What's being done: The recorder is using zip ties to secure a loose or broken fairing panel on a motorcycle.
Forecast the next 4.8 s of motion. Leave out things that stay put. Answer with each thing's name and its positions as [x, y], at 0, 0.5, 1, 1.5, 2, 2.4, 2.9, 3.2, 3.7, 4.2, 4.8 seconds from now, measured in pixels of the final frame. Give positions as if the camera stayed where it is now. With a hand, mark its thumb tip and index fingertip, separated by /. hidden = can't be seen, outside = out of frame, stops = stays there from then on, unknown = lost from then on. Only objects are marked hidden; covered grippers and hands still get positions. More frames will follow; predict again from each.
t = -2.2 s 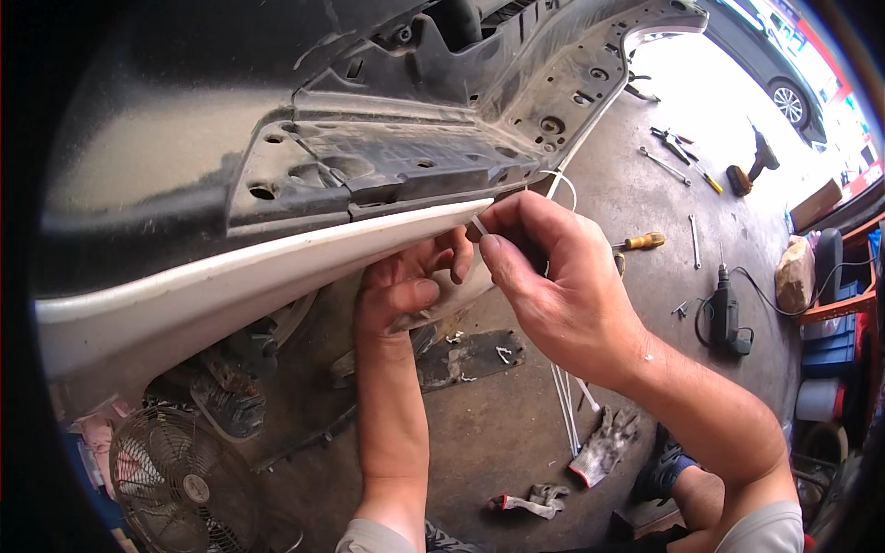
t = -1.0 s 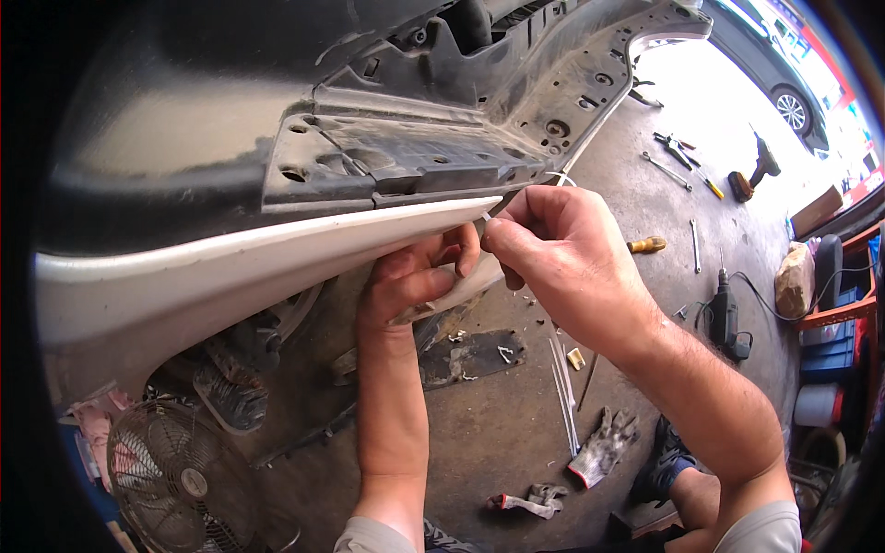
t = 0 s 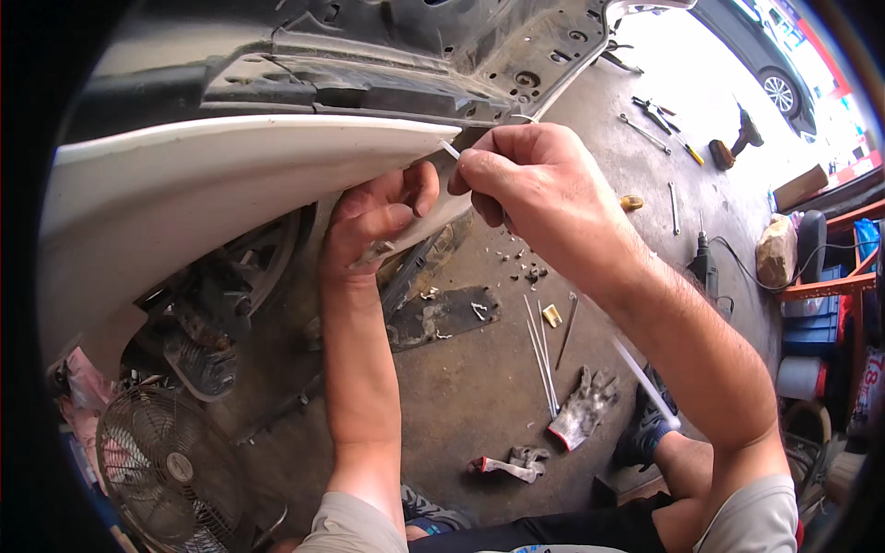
white zip tie: [451, 151] [494, 198] [450, 156] [446, 158] [445, 156] [446, 165] [455, 157] [453, 162] [513, 227] [529, 238] [554, 262]
right hand: [480, 168]/[473, 199] [465, 160]/[456, 195] [472, 166]/[471, 180] [464, 162]/[466, 176] [457, 163]/[461, 177] [470, 173]/[465, 190] [475, 172]/[454, 187] [473, 179]/[466, 204] [471, 181]/[468, 208] [482, 179]/[472, 206] [469, 170]/[461, 194]

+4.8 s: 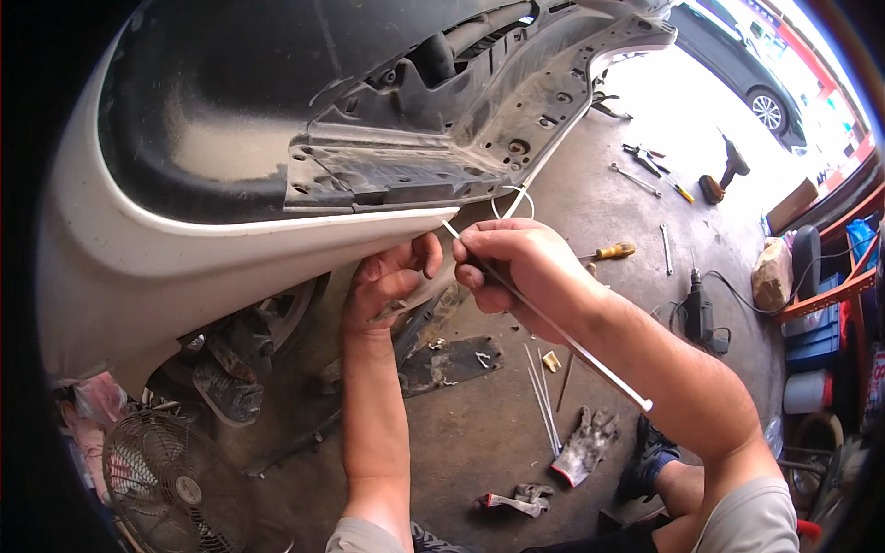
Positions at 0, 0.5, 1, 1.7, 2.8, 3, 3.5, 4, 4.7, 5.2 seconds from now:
white zip tie: [536, 311] [543, 310] [456, 241] [448, 227] [459, 239] [453, 227] [455, 222] [458, 224] [465, 228] [475, 244]
left hand: [412, 282]/[432, 224] [410, 285]/[433, 227] [419, 287]/[435, 223] [418, 279]/[441, 213] [414, 270]/[432, 215] [417, 269]/[432, 214] [412, 268]/[422, 219] [394, 266]/[407, 224] stops
right hand: [466, 240]/[460, 260] [473, 237]/[464, 256] [473, 249]/[466, 272] [455, 236]/[460, 242] [475, 255]/[478, 270] [462, 233]/[464, 253] [465, 223]/[466, 245] [469, 226]/[465, 239] [477, 241]/[471, 250] [484, 255]/[473, 237]

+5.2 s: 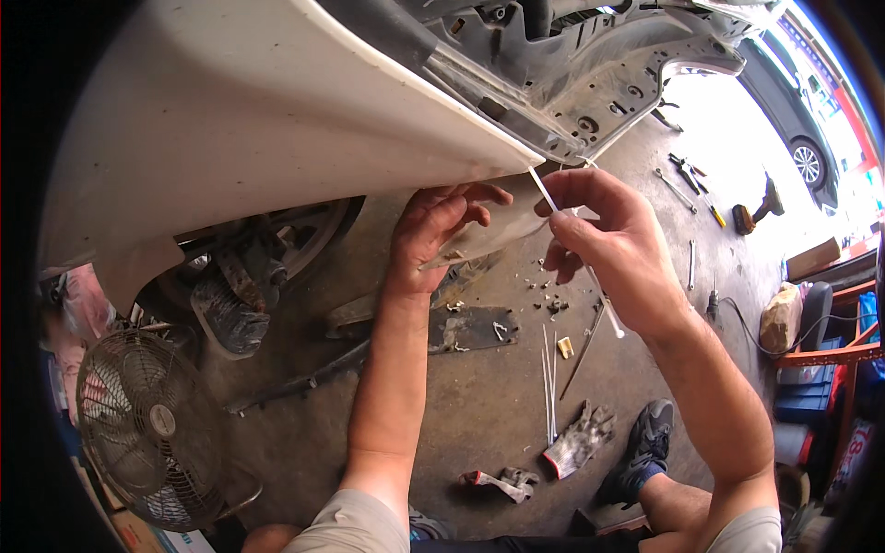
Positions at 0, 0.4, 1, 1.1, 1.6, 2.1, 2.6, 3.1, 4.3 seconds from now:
white zip tie: [550, 202] [551, 207] [540, 186] [541, 188] [560, 245] [563, 245] [564, 244] [571, 246] [562, 213]
left hand: [455, 201]/[483, 167] [456, 205]/[483, 168] [451, 203]/[479, 170] [453, 202]/[481, 169] [458, 204]/[489, 178] [450, 201]/[476, 196] [455, 201]/[481, 192] [452, 200]/[476, 164] [475, 211]/[504, 178]
right hand: [560, 215]/[546, 195] [569, 224]/[564, 238] [554, 196]/[544, 202] [555, 198]/[545, 191] [563, 185]/[534, 171] [566, 170]/[539, 173] [562, 172]/[531, 176] [565, 179]/[531, 185] [579, 245]/[579, 243]

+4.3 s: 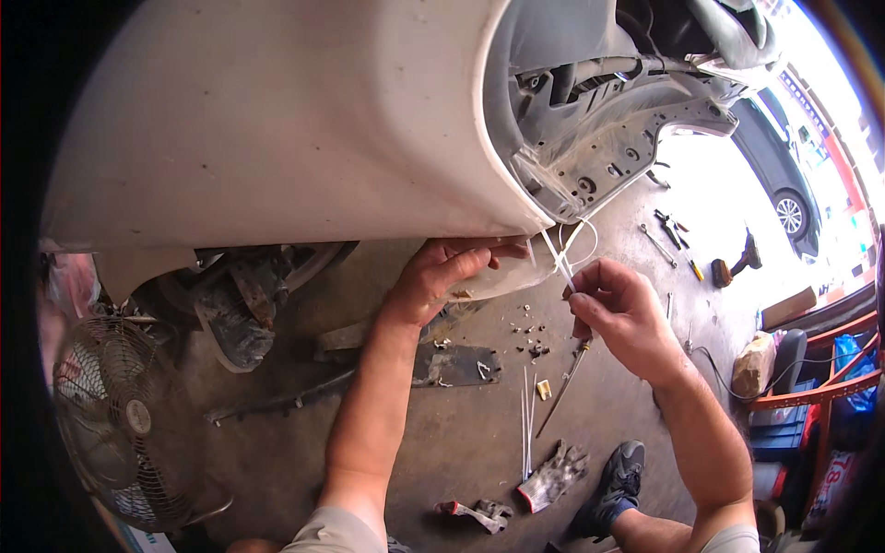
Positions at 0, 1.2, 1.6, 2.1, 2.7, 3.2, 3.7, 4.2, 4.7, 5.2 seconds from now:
white zip tie: [561, 268] [537, 245] [541, 244] [541, 243] [540, 243] [536, 252] [539, 250] [554, 254] [559, 253] [566, 253]
long white lower fairing strip: [523, 271] [507, 267] [504, 264] [503, 263] [505, 266] [534, 268] [524, 267] [518, 245] stops
left hand: [486, 260]/[513, 231] [484, 261]/[500, 209] [470, 249]/[495, 209] [467, 244]/[494, 212] [470, 251]/[500, 223] [481, 262]/[513, 241] [477, 242]/[513, 225] [397, 239]/[437, 220] [538, 268]/[550, 272] [548, 264]/[553, 274]
right hand: [574, 298]/[573, 296] [575, 275]/[565, 273] [579, 278]/[565, 272] [582, 277]/[565, 271] [580, 278]/[564, 272] [558, 284]/[556, 280] [550, 273]/[547, 275] [569, 280]/[567, 284] [568, 282]/[571, 284] [578, 282]/[573, 284]

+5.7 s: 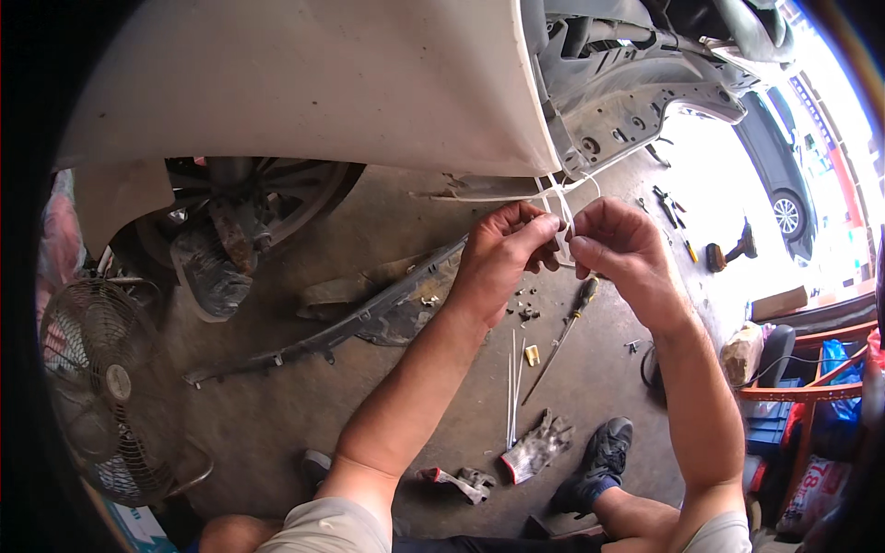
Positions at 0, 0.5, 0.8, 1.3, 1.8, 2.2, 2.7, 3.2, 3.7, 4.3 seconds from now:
left hand: [553, 221]/[553, 231] [552, 217]/[556, 231] [553, 218]/[557, 231] [551, 223]/[558, 233] [554, 231]/[570, 241] [560, 230]/[576, 245] [555, 221]/[576, 235] [508, 239]/[521, 239] [407, 185]/[416, 176] [446, 183]/[468, 179]
right hand: [577, 246]/[574, 237] [574, 248]/[575, 237] [573, 243]/[575, 234] [571, 227]/[580, 223] [572, 243]/[564, 253] [580, 247]/[576, 259] [579, 241]/[576, 251] [511, 382]/[524, 379] [511, 394]/[521, 389] [511, 381]/[513, 380]

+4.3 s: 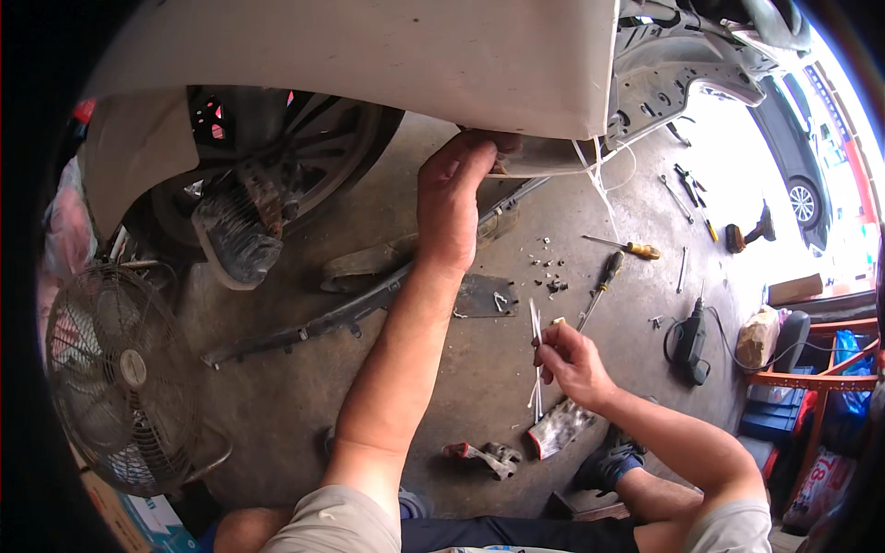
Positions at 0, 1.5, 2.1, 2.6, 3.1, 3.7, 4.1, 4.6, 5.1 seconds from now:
white zip tie: [536, 346] [540, 257] [530, 277] [487, 279] [499, 272] [496, 257] [498, 262] [478, 273] [453, 256]
long white lower fairing strip: [560, 160] [558, 160] [558, 161] [562, 152] [591, 163] [596, 155] [595, 156] [595, 156] [606, 156]
left hand: [488, 143]/[510, 140] [494, 166]/[517, 133] [496, 155]/[513, 132] [490, 151]/[496, 150] [478, 160]/[485, 146] [472, 151]/[487, 151] [458, 155]/[460, 156] [502, 235]/[507, 251] [491, 203]/[489, 206]
right hand: [543, 350]/[544, 349] [548, 214]/[531, 235] [533, 195]/[521, 228] [516, 164]/[485, 187] [511, 154]/[489, 182] [508, 166]/[487, 187] [514, 163]/[492, 169] [496, 154]/[479, 155] [527, 218]/[529, 163]

